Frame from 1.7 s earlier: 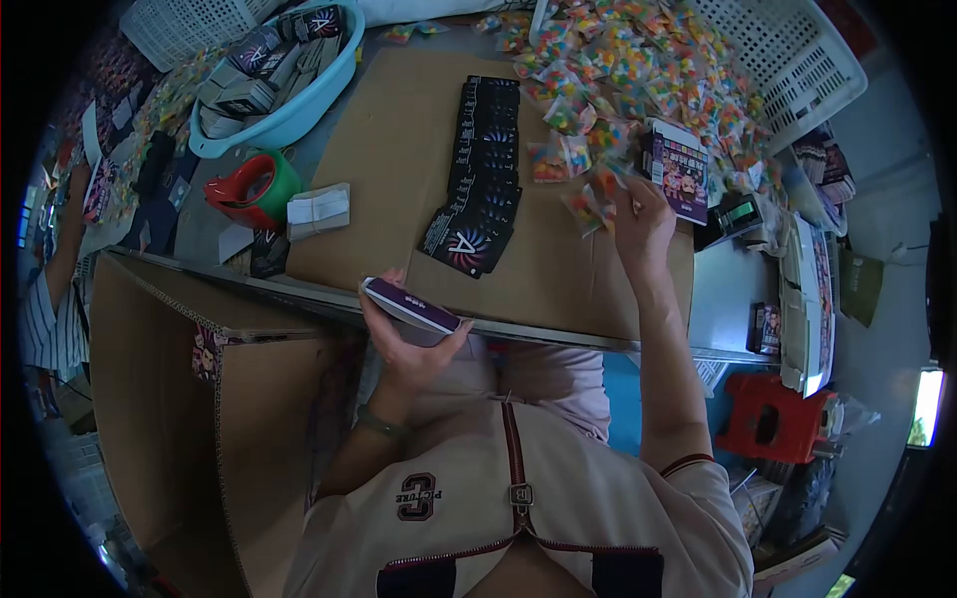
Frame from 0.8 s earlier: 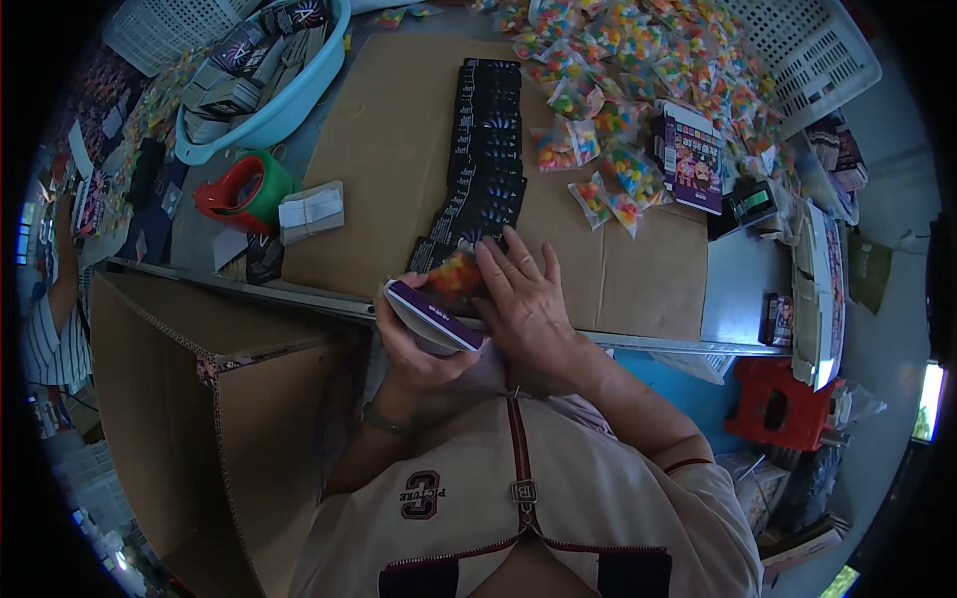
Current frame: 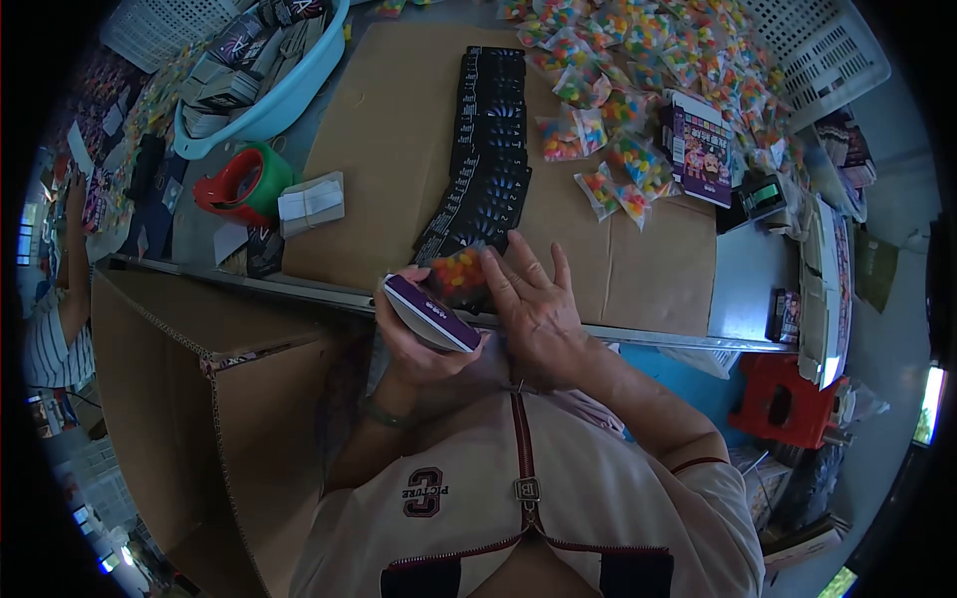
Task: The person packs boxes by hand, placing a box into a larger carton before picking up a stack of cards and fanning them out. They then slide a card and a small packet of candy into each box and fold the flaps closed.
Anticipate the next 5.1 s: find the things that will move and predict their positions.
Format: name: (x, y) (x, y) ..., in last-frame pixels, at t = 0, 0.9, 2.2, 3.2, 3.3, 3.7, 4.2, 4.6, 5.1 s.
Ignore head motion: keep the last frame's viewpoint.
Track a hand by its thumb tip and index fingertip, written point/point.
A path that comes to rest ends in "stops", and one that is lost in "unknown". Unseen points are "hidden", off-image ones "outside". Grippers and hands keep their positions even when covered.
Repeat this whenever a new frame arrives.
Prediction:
purple printed card box: (431, 315) (419, 322) (510, 287) (529, 294) (536, 301) (524, 319) (536, 318) (543, 322) (549, 329)
small clear candy packet: (459, 272) (461, 272) (588, 287) hidden hidden hidden hidden hidden hidden
black playing cards: (453, 262) (443, 265) (580, 332) (529, 307) (536, 314) (543, 347) hidden hidden hidden
left hand: (482, 335)/(398, 275) (474, 339)/(396, 282) (551, 307)/(473, 232) (564, 312)/(476, 251) (552, 310)/(478, 258) (489, 316)/(483, 301) (511, 320)/(515, 307) (507, 320)/(510, 311) (511, 339)/(520, 334)
right hand: (510, 306)/(489, 250) (498, 236)/(505, 222) (603, 284)/(580, 233) (570, 306)/(579, 282) (558, 309)/(566, 286) (557, 319)/(548, 303) (566, 325)/(564, 308) (572, 321)/(571, 312) (568, 348)/(573, 322)

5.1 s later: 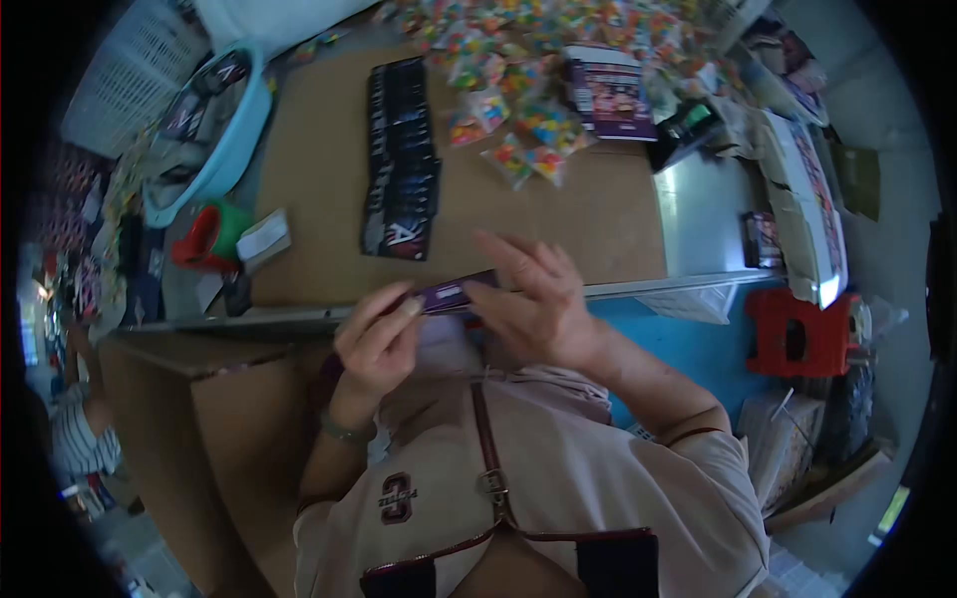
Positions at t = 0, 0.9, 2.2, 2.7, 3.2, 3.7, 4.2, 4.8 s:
purple printed card box: (453, 295) (764, 216) (767, 228) stops
purple printed card box: (610, 94) (617, 90) (447, 311) (459, 349) (439, 359) (448, 356) (451, 353) (346, 296)
left hand: (427, 313)/(427, 305) (615, 102)/(569, 80) (434, 298)/(422, 269) (422, 341)/(423, 328) (412, 346)/(401, 335) (424, 339)/(429, 333) (422, 350)/(427, 338) (322, 312)/(306, 289)
right hand: (488, 312)/(478, 284) (755, 215)/(766, 201) (492, 264)/(496, 239) (484, 340)/(490, 333) (463, 342)/(457, 334) (466, 331)/(466, 329) (475, 338)/(463, 328) (390, 301)/(361, 269)

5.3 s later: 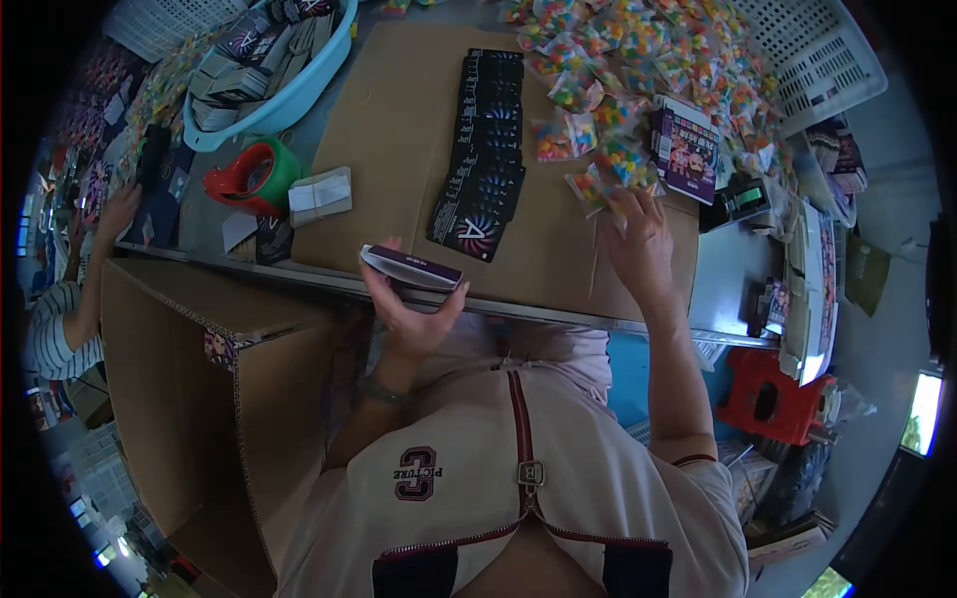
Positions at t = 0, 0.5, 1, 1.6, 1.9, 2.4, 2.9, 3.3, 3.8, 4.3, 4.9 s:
purple printed card box: (411, 275) (415, 280) (423, 279) (426, 263) (466, 255) (474, 257) (470, 252) (468, 255) (455, 254) (447, 263) (444, 245)
small clear candy packet: (616, 205) (448, 250) (465, 250) (555, 230) (532, 205) (478, 232) (474, 225) hidden hidden hidden hidden
black playing cards: (465, 232) (465, 232) (466, 225) (525, 209) (511, 207) (468, 218) (477, 210) (473, 217) (455, 236) (446, 252) (446, 234)
single black playing card: hidden hidden hidden hidden hidden hidden hidden hidden hidden (471, 215) (500, 227)
left hand: (458, 288)/(365, 247) (462, 293)/(376, 252) (468, 293)/(388, 248) (469, 282)/(381, 237) (499, 279)/(421, 226) (500, 275)/(438, 229) (499, 273)/(437, 229) (500, 276)/(428, 233) (495, 281)/(404, 239) (473, 285)/(410, 261) (439, 273)/(403, 231)
right hand: (611, 217)/(616, 187) (479, 265)/(458, 247) (474, 258)/(494, 206) (549, 226)/(546, 208) (545, 197)/(528, 174) (484, 225)/(467, 204) (480, 231)/(478, 189) (486, 253)/(482, 234) (492, 260)/(478, 231) (504, 272)/(500, 239) (506, 237)/(520, 225)

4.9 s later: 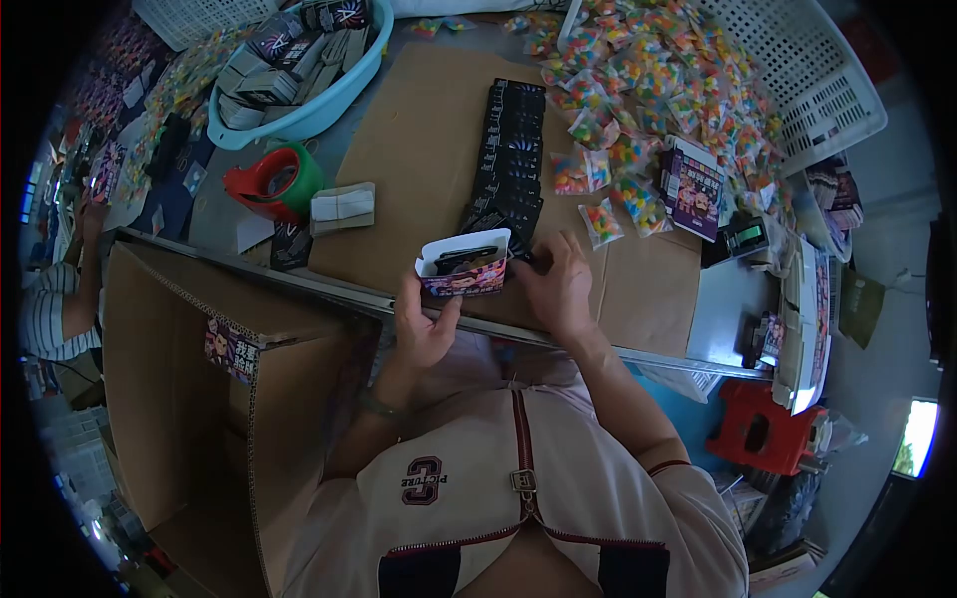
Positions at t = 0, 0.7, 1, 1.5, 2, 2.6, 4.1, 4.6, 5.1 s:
purple printed card box: (464, 268) (467, 288) (469, 282) (457, 274) (452, 250) (466, 274) (776, 314) (771, 322) (774, 341)
purple printed card box: (695, 188) (695, 188) (695, 188) (695, 188) (695, 188) (695, 188) (695, 188) (698, 182) (672, 271)
single black playing card: (517, 254) (468, 279) (463, 275) (460, 262) hidden hidden hidden hidden hidden
left hand: (456, 294)/(425, 251) (453, 298)/(458, 269) (457, 299)/(462, 266) (462, 292)/(409, 251) (428, 275)/(391, 260) (422, 272)/(419, 259) (637, 281)/(637, 268) (687, 184)/(664, 157) (662, 251)/(659, 245)
right hand: (522, 265)/(536, 254) (534, 295)/(506, 282) (510, 290)/(488, 273) (510, 280)/(491, 263) (473, 266)/(468, 240) (495, 285)/(496, 266) (774, 315)/(793, 301) (764, 324)/(780, 317) (684, 262)/(699, 246)

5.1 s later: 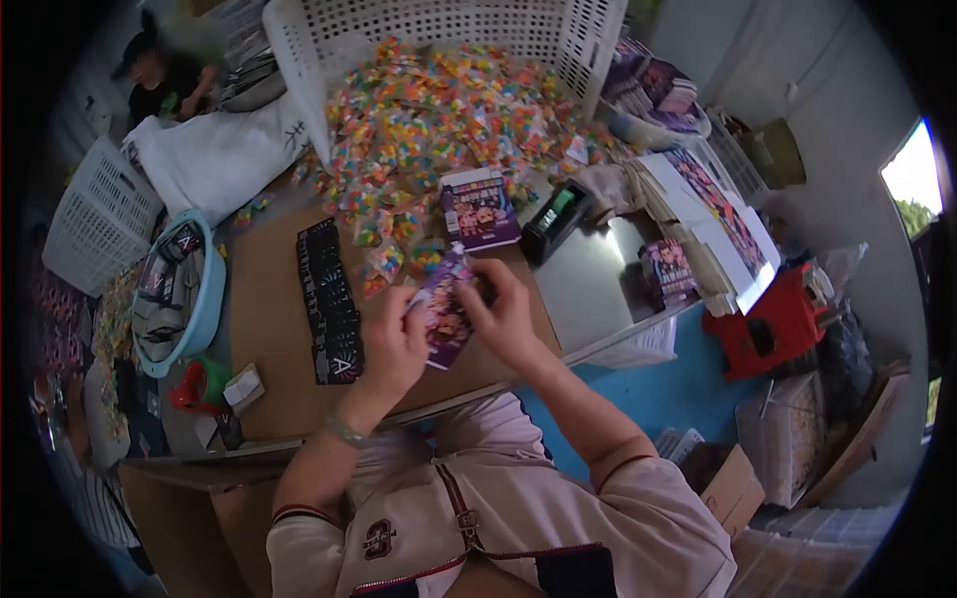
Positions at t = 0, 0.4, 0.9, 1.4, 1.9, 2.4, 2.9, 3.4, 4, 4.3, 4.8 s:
purple printed card box: (446, 308) (388, 370) (377, 392) (374, 399) (386, 424) (405, 449) (408, 450) (396, 443) (311, 433) (295, 419) (304, 421)
small clear candy packet: (413, 298) (413, 298) (413, 298) (413, 298) (413, 298) (413, 298) (413, 298) (413, 298) (413, 298) (413, 298) (373, 340)
left hand: (420, 301)/(414, 298) (364, 364)/(363, 361) (357, 393)/(351, 382) (368, 410)/(350, 388) (364, 427)/(353, 403) (385, 448)/(382, 446) (389, 446)/(388, 440) (377, 442)/(377, 435) (277, 427)/(278, 420) (347, 414)/(274, 416) (347, 413)/(275, 410)
right hand: (457, 292)/(467, 268) (396, 352)/(402, 339) (387, 370)/(391, 364) (373, 391)/(373, 387) (406, 403)/(409, 384) (415, 425)/(414, 422) (421, 430)/(419, 428) (434, 427)/(413, 415) (344, 435)/(310, 426) (323, 429)/(307, 409) (372, 348)/(364, 337)

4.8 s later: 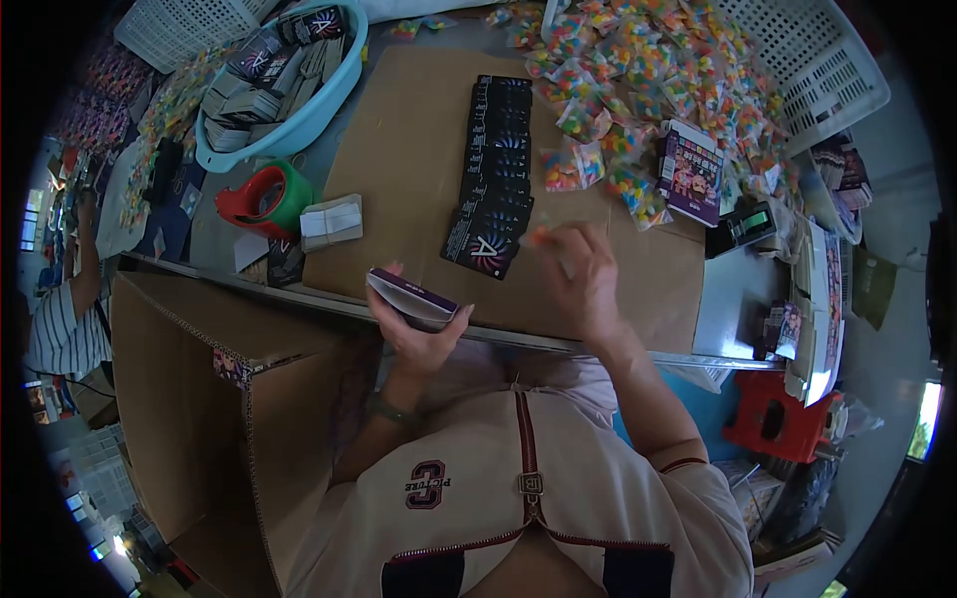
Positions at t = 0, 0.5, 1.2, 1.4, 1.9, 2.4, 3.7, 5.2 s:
purple printed card box: (413, 299) (416, 302) (452, 292) (466, 285) (446, 315) (488, 317) (471, 277) (485, 304)
small clear candy packet: (538, 241) (483, 264) (537, 258) (508, 274) (528, 282) hidden hidden hidden
black playing cards: (480, 248) (479, 236) (524, 232) (484, 263) (508, 273) (508, 280) (477, 268) hidden
left hand: (467, 308)/(377, 271) (466, 309)/(379, 272) (495, 314)/(415, 261) (507, 300)/(425, 252) (493, 326)/(407, 278) (514, 348)/(464, 270) (514, 303)/(425, 258) (470, 308)/(469, 291)
right hand: (544, 254)/(545, 238) (491, 251)/(516, 198) (542, 258)/(547, 222) (523, 273)/(513, 235) (531, 290)/(528, 268) (534, 294)/(531, 281) (520, 306)/(526, 279) (518, 314)/(518, 297)

